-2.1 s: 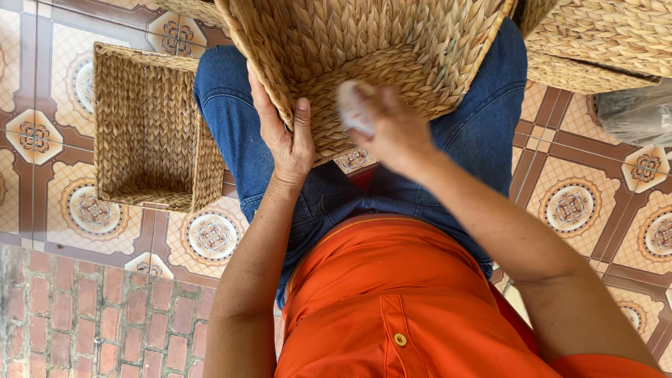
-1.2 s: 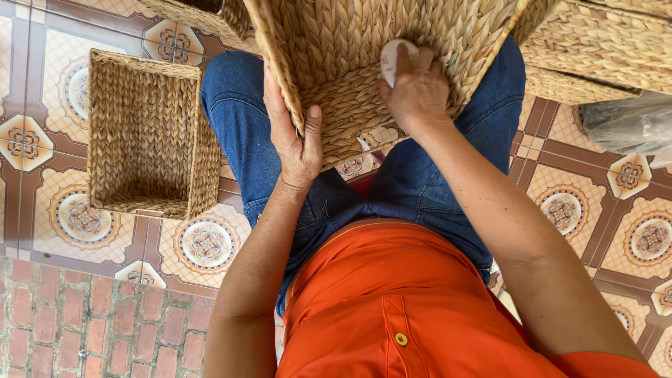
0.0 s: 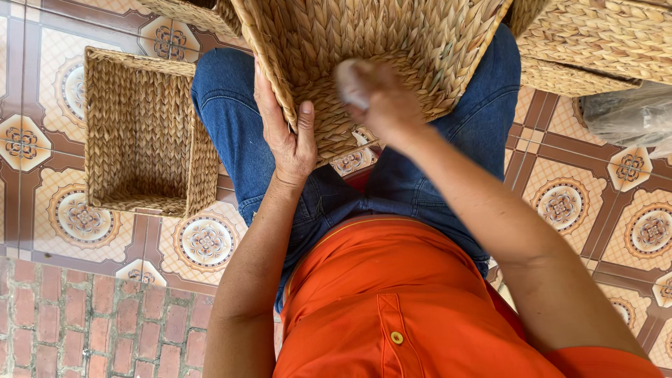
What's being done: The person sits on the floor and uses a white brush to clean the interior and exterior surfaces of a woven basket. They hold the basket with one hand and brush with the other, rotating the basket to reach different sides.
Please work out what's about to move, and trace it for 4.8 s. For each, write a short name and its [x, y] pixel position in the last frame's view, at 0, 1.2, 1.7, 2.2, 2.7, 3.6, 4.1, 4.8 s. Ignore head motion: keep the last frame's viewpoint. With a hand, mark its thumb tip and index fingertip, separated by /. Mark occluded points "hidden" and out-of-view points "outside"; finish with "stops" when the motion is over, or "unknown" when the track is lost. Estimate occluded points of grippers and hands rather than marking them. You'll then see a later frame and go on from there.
large woven basket: [370, 58] [366, 48] [357, 37] [356, 37] [357, 34] [373, 42] [369, 40] [374, 38]
white oval scrub brush: [355, 85] [353, 114] [355, 104] [357, 104] [355, 103] [378, 90] [408, 74] [391, 47]
left hand: [306, 101]/[260, 67] [317, 99]/[269, 72] [433, 78]/[432, 71] [436, 78]/[431, 71] [434, 69]/[439, 64] [306, 85]/[265, 50] stops
right hand: [362, 108]/[349, 69] [343, 144]/[354, 95] [348, 145]/[360, 93] [348, 147]/[361, 93] [349, 142]/[361, 96] [367, 118]/[369, 71] [396, 99]/[406, 55] [375, 67]/[392, 31]

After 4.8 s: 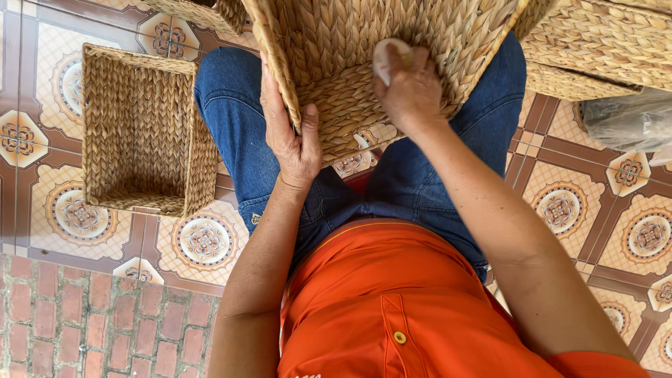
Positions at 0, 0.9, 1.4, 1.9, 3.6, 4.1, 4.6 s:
large woven basket: [378, 58] [382, 63] [387, 61] outside hidden [385, 73] [370, 77]
white oval scrub brush: [393, 62] [328, 128] [395, 109] [409, 101] [447, 133] [390, 111] [396, 92]
left hand: [308, 103]/[266, 68] [310, 104]/[269, 69] [317, 101]/[272, 65] [333, 139]/[289, 92] unknown
right hand: [376, 81]/[393, 47] [326, 157]/[322, 114] [382, 138]/[393, 93] [405, 111]/[412, 75] [444, 140]/[459, 112] [388, 122]/[397, 86] [385, 110]/[388, 82]

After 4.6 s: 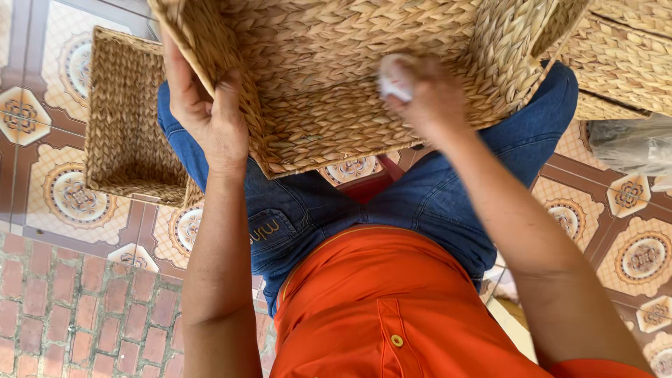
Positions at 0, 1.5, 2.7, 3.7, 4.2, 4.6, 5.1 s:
large woven basket: [368, 63] [385, 33] [381, 37] stops
white oval scrub brush: [398, 80] [296, 99] [437, 61] stops
left hand: [232, 76]/[174, 29] [248, 84]/[205, 42] [243, 91]/[201, 45] [247, 85]/[199, 44] stops
right hand: [386, 99]/[390, 69] [297, 122]/[301, 87] [430, 68]/[450, 41] stops

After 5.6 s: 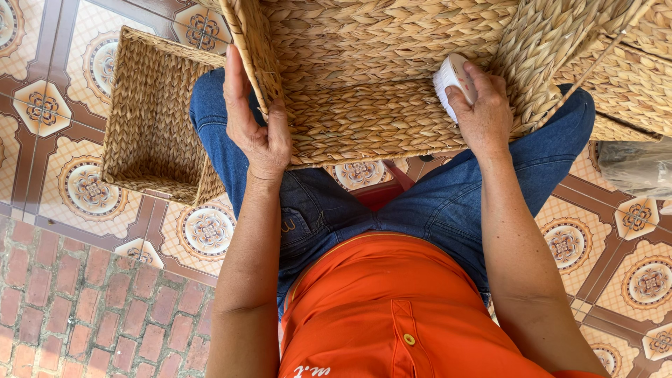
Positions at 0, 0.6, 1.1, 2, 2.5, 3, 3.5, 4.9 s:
large woven basket: [404, 59] [359, 71] [359, 88] [367, 85] [382, 82] [407, 84] [404, 89] [420, 83]
white oval scrub brush: [455, 85] [459, 99] [480, 114] [359, 118] [483, 119] [345, 116] [395, 110] [485, 120]
left hand: [269, 100]/[229, 53] [274, 117]/[240, 61] [284, 126]/[245, 64] [277, 112]/[245, 61] [276, 115]/[245, 65] [266, 105]/[240, 63] [270, 110]/[248, 67] [278, 103]/[256, 61]
right hand: [448, 92]/[469, 69] [457, 103]/[475, 85] [473, 104]/[490, 83] [359, 127]/[371, 97] [467, 122]/[487, 95] [346, 135]/[354, 102] [388, 125]/[397, 101] [471, 135]/[491, 106]

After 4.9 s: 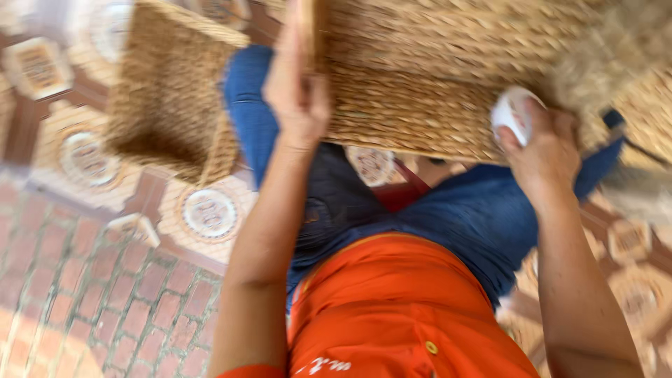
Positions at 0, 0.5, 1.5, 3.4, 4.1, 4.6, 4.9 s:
large woven basket: [467, 63] [433, 69] [420, 72] [408, 72] [417, 77] [425, 75] [411, 73]
white oval scrub brush: [516, 116] [406, 109] [487, 107] [518, 108] [532, 119] [375, 133] [510, 121]
left hand: [308, 71]/[295, 18] [344, 76]/[331, 17] [331, 92]/[313, 35] stops
right hand: [498, 130]/[523, 101] [407, 119]/[416, 87] [473, 114]/[494, 85] [504, 106]/[530, 80] [499, 120]/[520, 95] [368, 141]/[380, 106] [488, 126]/[509, 98]

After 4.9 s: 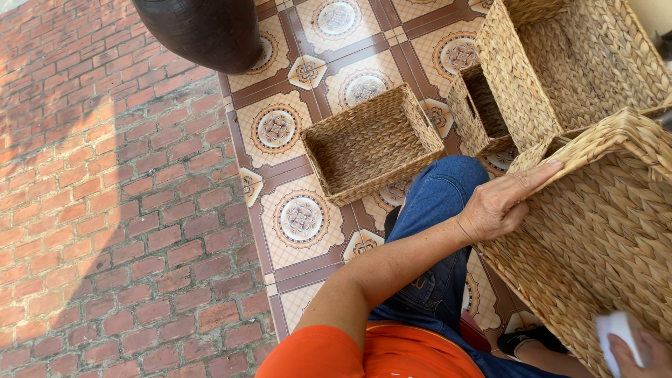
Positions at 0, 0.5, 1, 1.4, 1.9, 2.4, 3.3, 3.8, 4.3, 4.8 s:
large woven basket: [604, 242] [619, 257] [628, 260] [634, 275] [619, 260] [618, 256] [621, 262] [624, 269] [622, 267] [624, 289]
white oval scrub brush: [620, 339] [507, 240] [614, 337] [510, 254] [573, 303] [590, 311] [630, 350] [506, 255] [580, 316] [584, 304]
left hand: [513, 203]/[556, 166] [513, 204]/[552, 168] [512, 204]/[554, 172] [508, 208]/[547, 173] [509, 203]/[548, 170] [509, 204]/[547, 170] [511, 205]/[552, 171] [508, 205]/[546, 171] [511, 206]/[551, 175] [489, 202]/[523, 171]
right hand: [598, 326]/[629, 320] [501, 246]/[526, 231] [603, 329]/[636, 330] [505, 259]/[531, 244] [566, 296]/[595, 293] [580, 304]/[609, 299] [610, 330]/[641, 326] [499, 267]/[526, 251] [571, 311]/[601, 310] [567, 307]/[597, 296]

